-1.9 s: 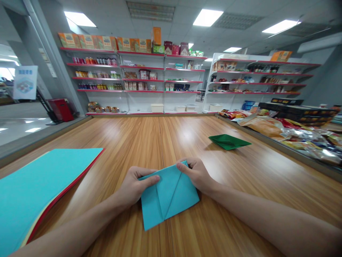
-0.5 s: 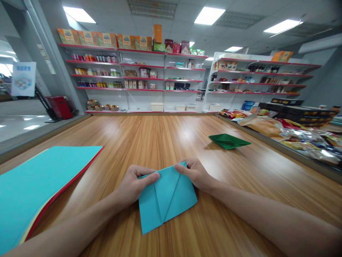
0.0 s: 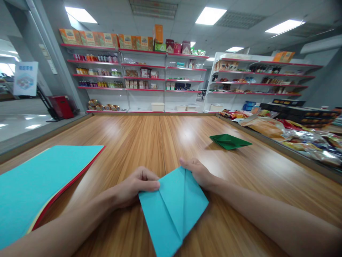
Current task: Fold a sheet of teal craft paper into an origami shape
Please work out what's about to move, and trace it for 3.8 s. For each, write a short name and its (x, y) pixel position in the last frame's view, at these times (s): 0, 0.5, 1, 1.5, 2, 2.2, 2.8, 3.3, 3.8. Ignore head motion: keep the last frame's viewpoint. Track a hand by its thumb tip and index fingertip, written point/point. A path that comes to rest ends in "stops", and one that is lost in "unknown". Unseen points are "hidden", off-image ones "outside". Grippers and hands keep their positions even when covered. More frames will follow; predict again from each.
folded teal paper: (173, 206) (161, 229) (164, 221) (167, 205) (169, 195) (169, 197) (159, 195) (163, 177) (158, 177)
left hand: (162, 183)/(158, 199) (172, 207)/(151, 208) (170, 198)/(157, 208) (164, 170)/(151, 188) (168, 174)/(167, 184) (166, 173)/(166, 184) (159, 171)/(157, 182) (160, 170)/(163, 172) (160, 170)/(161, 168)
right hand: (180, 159)/(192, 175) (169, 184)/(187, 195) (174, 168)/(175, 186) (180, 163)/(175, 180) (168, 179)/(162, 173) (168, 181)/(161, 174) (180, 202)/(163, 190) (170, 171)/(167, 177) (167, 184)/(170, 190)

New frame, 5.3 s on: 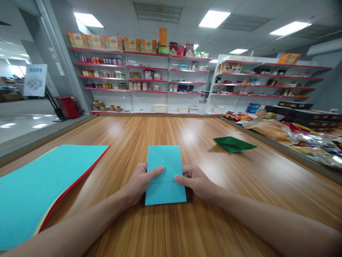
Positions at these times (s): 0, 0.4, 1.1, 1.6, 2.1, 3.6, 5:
folded teal paper: (166, 175) (166, 176) (165, 176) (167, 178) (167, 178) (166, 182) (167, 181)
left hand: (165, 168)/(168, 170) (165, 170)/(168, 172) (164, 170)/(167, 173) (167, 172)/(168, 176) (167, 171)/(168, 175) (158, 158)/(160, 165) (158, 159)/(162, 164)
right hand: (176, 178)/(173, 184) (175, 177)/(173, 186) (185, 187)/(180, 188) (176, 180)/(181, 188) (177, 183)/(181, 189) (176, 185)/(182, 192) (177, 184)/(183, 192)

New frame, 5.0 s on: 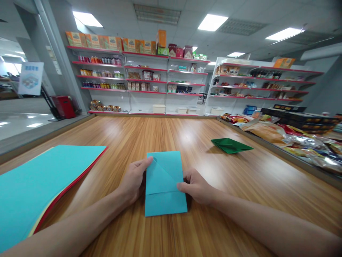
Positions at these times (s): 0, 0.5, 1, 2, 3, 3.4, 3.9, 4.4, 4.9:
folded teal paper: (165, 183) (163, 185) (162, 189) (167, 199) (165, 210) (163, 212) (166, 215) stops
left hand: (156, 160)/(160, 166) (160, 163)/(162, 174) (152, 155)/(152, 163) (165, 194)/(172, 192) (170, 224)/(171, 177) (167, 224)/(178, 184) (166, 240)/(185, 189) (166, 242)/(185, 193) (165, 243)/(185, 192)
right hand: (175, 186)/(181, 194) (177, 191)/(181, 197) (178, 192)/(182, 198) (179, 179)/(173, 174) (170, 218)/(164, 206) (168, 217)/(166, 211) (176, 214)/(173, 219) (184, 200)/(181, 206) (186, 196)/(186, 200)

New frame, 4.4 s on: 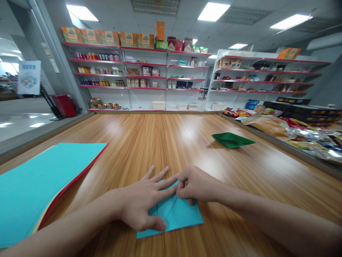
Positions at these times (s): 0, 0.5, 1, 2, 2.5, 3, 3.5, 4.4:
folded teal paper: (168, 208) (168, 208) (168, 208) (167, 208) (170, 188) (173, 198) (167, 190) hidden
left hand: (167, 235)/(186, 188) (166, 237)/(186, 186) (165, 237)/(186, 186) (166, 237)/(182, 181) (158, 186)/(174, 179) (174, 193)/(177, 199) (164, 186)/(171, 183) unknown
right hand: (184, 195)/(182, 200) (187, 190)/(187, 194) (189, 184)/(190, 186) (185, 165)/(189, 168) (177, 177)/(181, 171) (176, 183)/(176, 178) (178, 173)/(178, 176) (176, 181)/(179, 185)

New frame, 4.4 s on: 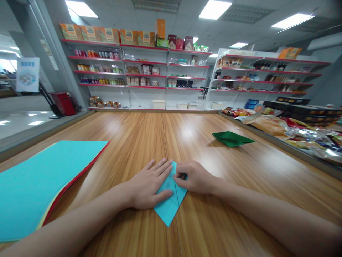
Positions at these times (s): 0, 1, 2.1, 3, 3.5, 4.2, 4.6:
folded teal paper: hidden (170, 188) (171, 194) hidden hidden hidden (167, 200)
right hand: (178, 178)/(181, 181) (186, 202)/(191, 208) (179, 179)/(184, 182) (181, 186)/(184, 189) (182, 192)/(186, 195) (189, 211)/(192, 213) (179, 220)/(178, 222)

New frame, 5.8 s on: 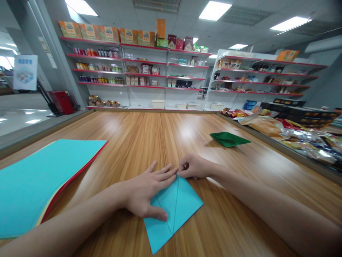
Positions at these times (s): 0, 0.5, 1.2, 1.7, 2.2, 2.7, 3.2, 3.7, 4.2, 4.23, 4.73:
folded teal paper: (170, 204) (170, 203) (165, 203) (166, 204) (167, 204) (169, 204) (169, 204) (168, 204) (170, 204) (170, 204) (173, 194)
right hand: (181, 175)/(185, 177) (180, 186)/(182, 189) (174, 231)/(175, 228) (176, 229)/(175, 228) (178, 218)/(178, 217) (180, 207)/(182, 205) (180, 196)/(182, 194) (180, 182)/(183, 182) (180, 167)/(184, 167) (180, 166)/(183, 165) (171, 169)/(175, 164)

